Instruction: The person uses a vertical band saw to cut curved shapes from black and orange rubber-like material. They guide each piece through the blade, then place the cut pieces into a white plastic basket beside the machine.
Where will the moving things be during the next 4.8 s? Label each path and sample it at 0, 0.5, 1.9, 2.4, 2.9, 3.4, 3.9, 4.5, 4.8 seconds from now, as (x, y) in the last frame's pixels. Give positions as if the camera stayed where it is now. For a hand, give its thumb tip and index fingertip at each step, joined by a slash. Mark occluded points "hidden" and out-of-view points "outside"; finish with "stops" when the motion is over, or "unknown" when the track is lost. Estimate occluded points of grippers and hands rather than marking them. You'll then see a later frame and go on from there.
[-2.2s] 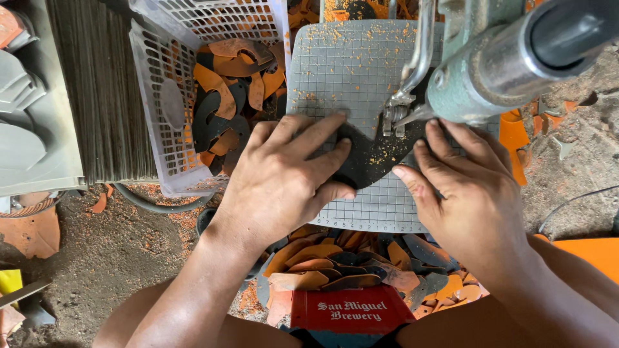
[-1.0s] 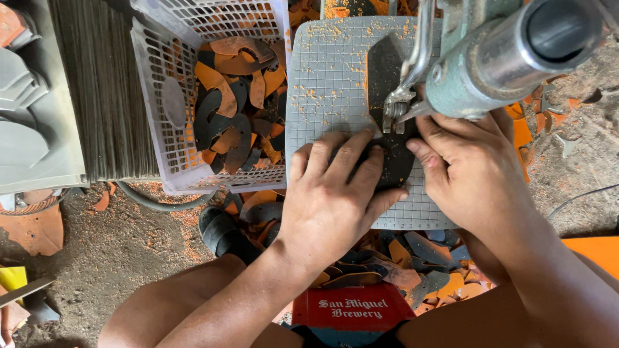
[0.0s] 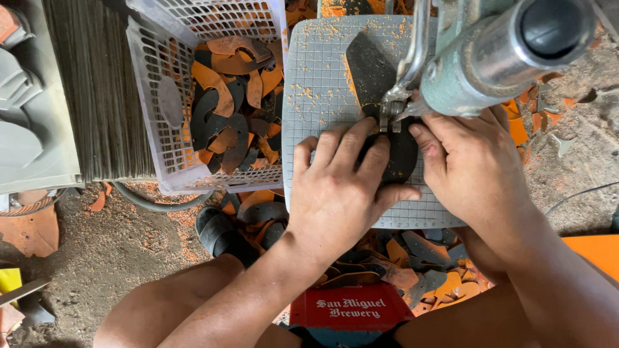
black curved rubber piece: (380, 109) (382, 121) (376, 108) (374, 104) (372, 99) (370, 95) (367, 88) (368, 82) (367, 82)
left hand: (416, 196)/(384, 138) (334, 167)/(345, 146) (365, 157)/(349, 142) (367, 155)/(353, 133) (368, 151)/(358, 130) (369, 145)/(360, 127) (370, 138)/(358, 123) (370, 133)/(359, 119) (370, 133)/(361, 115)
right hand: (422, 135)/(415, 108) (374, 191)/(406, 156) (403, 163)/(412, 134) (409, 152)/(416, 127) (412, 142)/(417, 122) (411, 135)/(420, 117) (409, 127)/(427, 114) (412, 126)/(425, 110) (422, 123)/(415, 117)

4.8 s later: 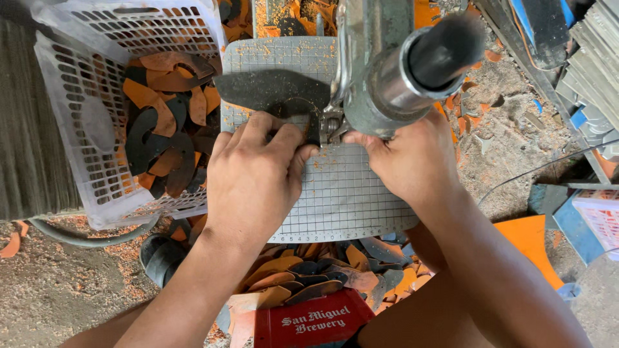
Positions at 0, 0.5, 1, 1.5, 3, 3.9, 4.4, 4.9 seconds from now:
black curved rubber piece: (305, 100) (305, 98) (294, 66) (280, 55) hidden hidden hidden hidden
black and orange rubber strip: hidden hidden hidden hidden hidden (346, 179) (339, 168) (340, 165)
left hand: (311, 149)/(301, 132) (311, 148)/(300, 132) (272, 112)/(229, 51) (285, 117)/(243, 47) (219, 305)/(201, 291) (309, 220)/(298, 190) (315, 201)/(302, 174) (317, 196)/(302, 174)
right hand: (359, 136)/(353, 131) (359, 128)/(355, 124) (348, 104)/(335, 76) (373, 125)/(365, 107) (333, 294)/(304, 289) (382, 208)/(376, 179) (376, 186)/(379, 156) (380, 173)/(378, 157)

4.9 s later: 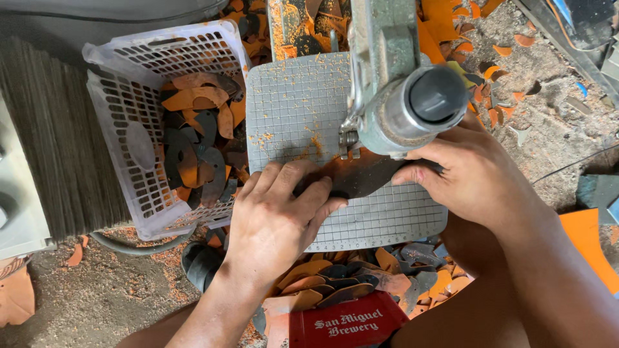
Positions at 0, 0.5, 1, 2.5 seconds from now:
black and orange rubber strip: (363, 174) (360, 170) (355, 167) (348, 158)
left hand: (341, 206)/(325, 186) (336, 196)/(315, 181) (327, 190)/(304, 170) (312, 155)/(282, 135)
right hand: (404, 178)/(401, 162) (400, 177)/(399, 157) (386, 185)/(398, 157) (359, 193)/(394, 172)

